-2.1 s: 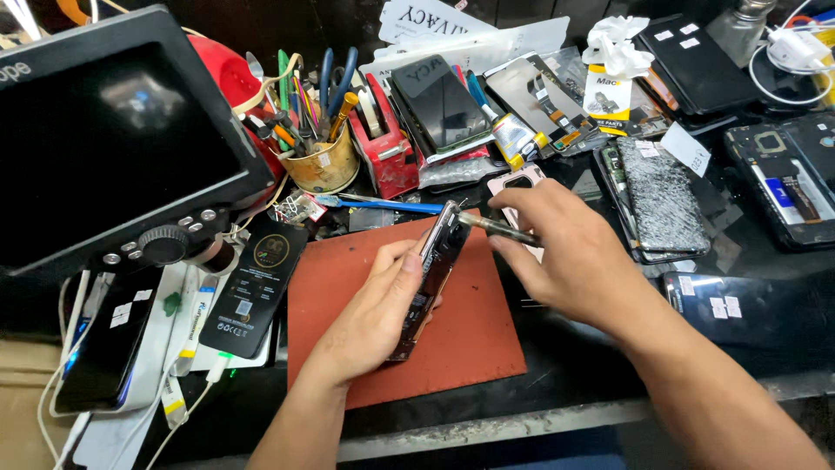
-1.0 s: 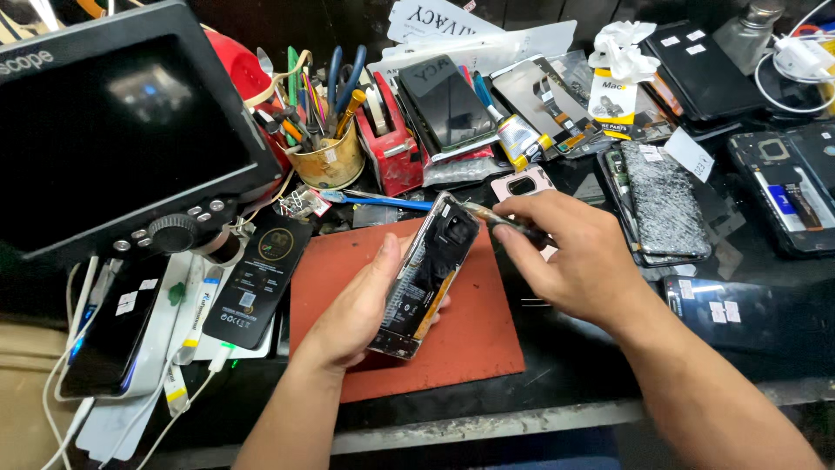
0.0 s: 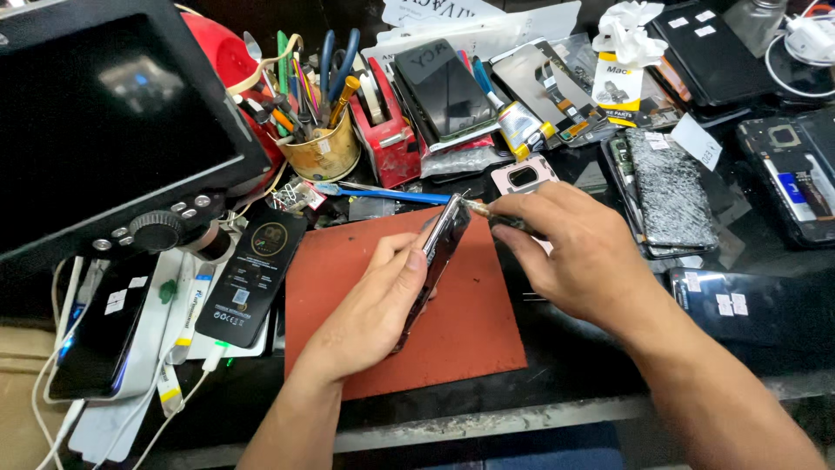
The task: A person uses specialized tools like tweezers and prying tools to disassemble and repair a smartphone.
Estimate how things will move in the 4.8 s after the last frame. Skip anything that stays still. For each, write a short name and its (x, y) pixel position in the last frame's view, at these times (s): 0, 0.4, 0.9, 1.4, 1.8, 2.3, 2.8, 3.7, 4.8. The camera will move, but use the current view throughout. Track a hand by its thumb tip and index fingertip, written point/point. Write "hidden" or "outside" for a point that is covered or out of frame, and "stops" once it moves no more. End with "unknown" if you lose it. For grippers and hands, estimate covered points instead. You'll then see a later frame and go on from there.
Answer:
craft knife scraper: (504, 219) (501, 218) (490, 215) (491, 214) (501, 220) (511, 210) (477, 210) (506, 218) (510, 213)
left hand: (413, 255)/(438, 228) (413, 250)/(436, 224) (413, 249)/(438, 228) (407, 246)/(435, 225) (407, 244)/(436, 223) (389, 245)/(441, 233) (391, 250)/(451, 242) (399, 246)/(431, 215) (390, 240)/(436, 244)
right hand: (495, 228)/(485, 204) (494, 229)/(491, 200) (506, 217)/(496, 212) (519, 213)/(501, 199) (492, 230)/(487, 199) (503, 217)/(495, 193) (487, 220)/(476, 210) (493, 221)/(487, 197) (502, 220)/(502, 197)

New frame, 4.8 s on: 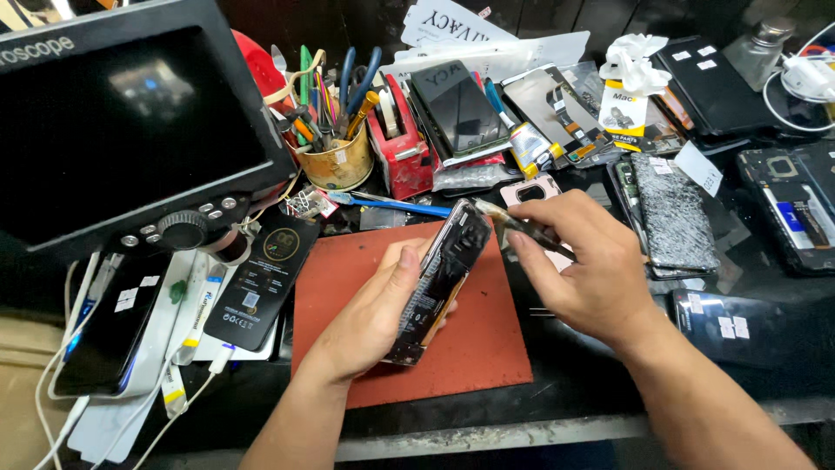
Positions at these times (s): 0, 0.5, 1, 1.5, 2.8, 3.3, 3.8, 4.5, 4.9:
smartphone with exposed back: (437, 283) (436, 284) (437, 274) (440, 274) (442, 288) (435, 279) (427, 270) (444, 271) (435, 273)
craft knife scraper: (524, 228) (520, 232) (520, 232) (518, 232) (516, 225) (524, 219) (521, 228) (519, 235) (505, 227)
left hand: (409, 249)/(450, 256) (405, 249)/(449, 246) (418, 255)/(459, 229) (418, 255)/(460, 249) (404, 248)/(462, 262) (386, 239)/(458, 247) (382, 237)/(446, 231) (426, 263)/(463, 245) (412, 255)/(456, 258)
right hand: (516, 235)/(517, 213) (516, 237)/(510, 223) (518, 237)/(513, 222) (514, 242)/(513, 210) (514, 231)/(509, 209) (530, 223)/(526, 206) (521, 231)/(517, 220) (519, 244)/(517, 235) (524, 233)/(519, 205)

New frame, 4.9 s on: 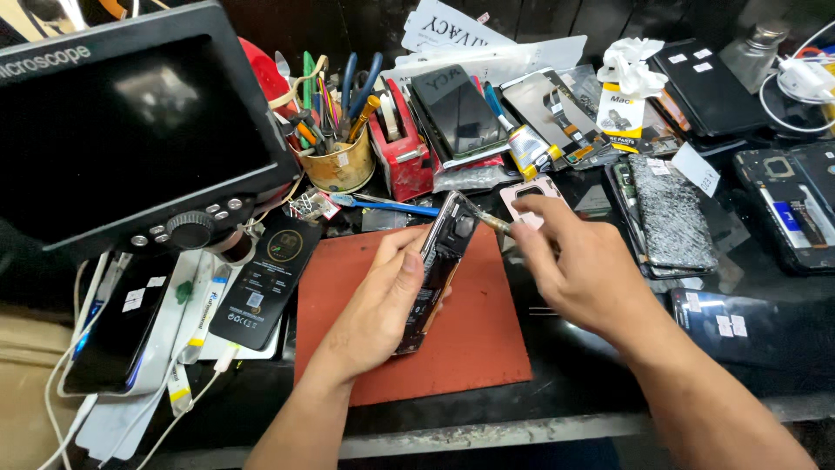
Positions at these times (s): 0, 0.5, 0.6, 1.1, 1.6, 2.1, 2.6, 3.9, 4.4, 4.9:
craft knife scraper: (504, 227) (506, 229) (510, 233) (527, 227) (526, 226) (531, 231) (519, 239) (509, 233) (519, 236) (519, 236)
left hand: (412, 253)/(455, 257) (412, 252)/(449, 241) (413, 253)/(448, 241) (382, 237)/(445, 235) (369, 235)/(444, 237) (387, 247)/(434, 233) (436, 282)/(459, 292) (436, 282)/(459, 286) (426, 272)/(454, 256) (428, 272)/(454, 250)
right hand: (522, 232)/(517, 205) (510, 241)/(513, 208) (513, 244)/(510, 224) (521, 233)/(522, 216) (530, 230)/(525, 220) (527, 237)/(526, 225) (519, 253)/(519, 236) (518, 240)/(521, 233) (508, 256)/(518, 213) (517, 249)/(513, 229)

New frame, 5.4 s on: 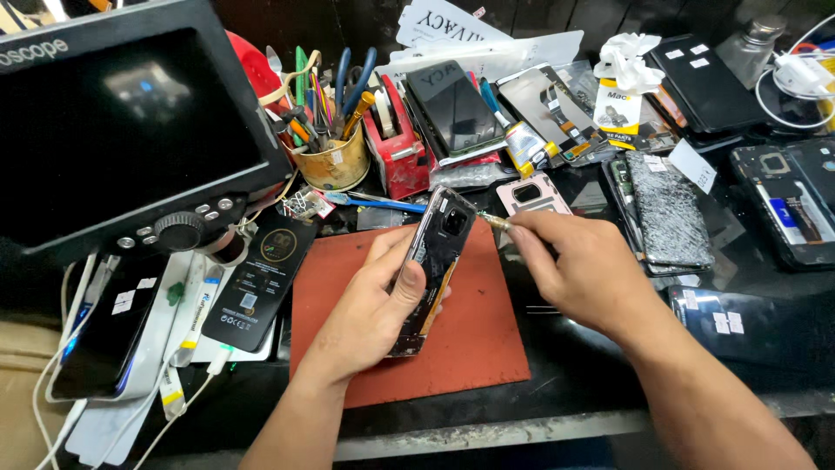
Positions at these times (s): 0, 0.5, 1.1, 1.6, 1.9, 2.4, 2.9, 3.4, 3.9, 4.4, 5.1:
smartphone with exposed back: (429, 272) (418, 267) (417, 265) (417, 259) (418, 259) (413, 256) (413, 258) (410, 257) (412, 255) (417, 255) (424, 334)
craft knife scraper: (504, 225) (518, 224) (544, 202) hidden hidden hidden hidden hidden hidden hidden (614, 257)
metal tweezers: (541, 309) (541, 309) (541, 309) (541, 309) (541, 309) (541, 309) (541, 309) (541, 309) (541, 309) (541, 309) (590, 321)
pink phone back cover: (538, 206) (538, 206) (538, 206) (538, 206) (538, 206) (538, 206) (558, 229) (547, 237) stops
left hand: (415, 267)/(453, 260) (365, 236)/(434, 229) (358, 236)/(431, 229) (359, 227)/(429, 219) (362, 229)/(430, 219) (357, 225)/(423, 214) (354, 226)/(424, 215) (352, 225)/(420, 215) (364, 231)/(429, 221) (370, 242)/(422, 220) (408, 304)/(418, 287)
right hand: (517, 237)/(509, 230) (513, 232)/(502, 212) (540, 210)/(533, 178) (566, 222)/(558, 211) (566, 242)/(584, 245) (562, 269)/(594, 258) (594, 306)/(605, 281) (605, 292)/(599, 273) (616, 258)/(603, 215) (598, 242)/(608, 229) (604, 340)/(603, 326)

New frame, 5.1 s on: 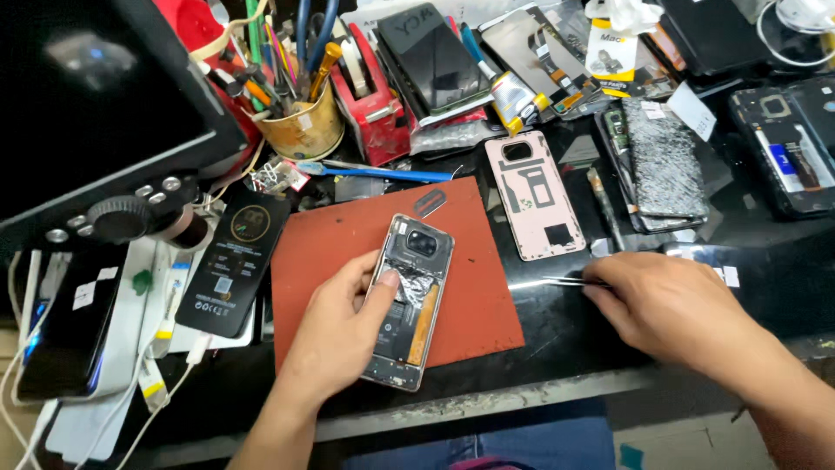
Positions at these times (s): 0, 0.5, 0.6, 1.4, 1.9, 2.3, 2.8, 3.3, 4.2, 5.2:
metal tweezers: (581, 282) (489, 272) (476, 277) (454, 282) (463, 274) (471, 258) (466, 256) (461, 255) (447, 274) (444, 277)
left hand: (390, 274)/(399, 256) outside outside (411, 281)/(409, 226) (439, 278)/(410, 228) (439, 276)/(407, 227) (439, 276)/(416, 239) (435, 267)/(415, 241) (432, 264)/(414, 242) (415, 284)/(421, 228)
right hand: (593, 296)/(592, 282) (509, 283)/(495, 261) (491, 286)/(480, 268) (469, 291)/(472, 284) (469, 289)/(468, 279) (476, 270)/(481, 262) (471, 266)/(475, 256) (468, 264)/(471, 253) (473, 278)/(451, 266) (472, 283)/(439, 263)

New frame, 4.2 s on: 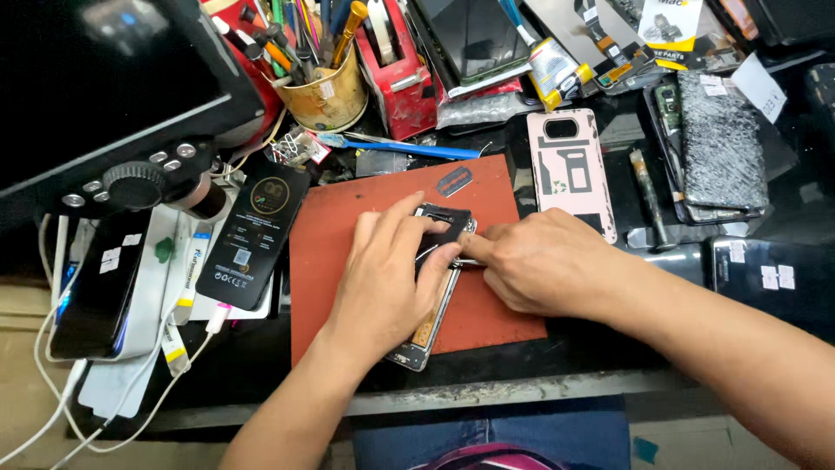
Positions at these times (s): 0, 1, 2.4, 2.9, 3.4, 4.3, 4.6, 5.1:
smartphone with exposed back: (424, 287) (413, 294) (419, 292) (438, 280) (441, 280) (429, 275) (429, 276) (428, 286)
metal tweezers: (472, 262) (475, 265) (472, 270) (486, 284) (498, 315) (501, 301) (500, 296) (451, 189)
left hand: (455, 249)/(437, 224) (435, 268)/(445, 210) (407, 264)/(404, 226) (457, 305)/(408, 231) (461, 315)/(412, 230) (458, 308)/(408, 219) (459, 302)/(408, 218) (460, 300)/(403, 227)
right hand: (498, 265)/(474, 251) (495, 270)/(461, 247) (497, 275)/(470, 257) (509, 282)/(468, 247) (512, 304)/(475, 259) (514, 295)/(479, 254) (502, 286)/(484, 257) (461, 183)/(486, 178)

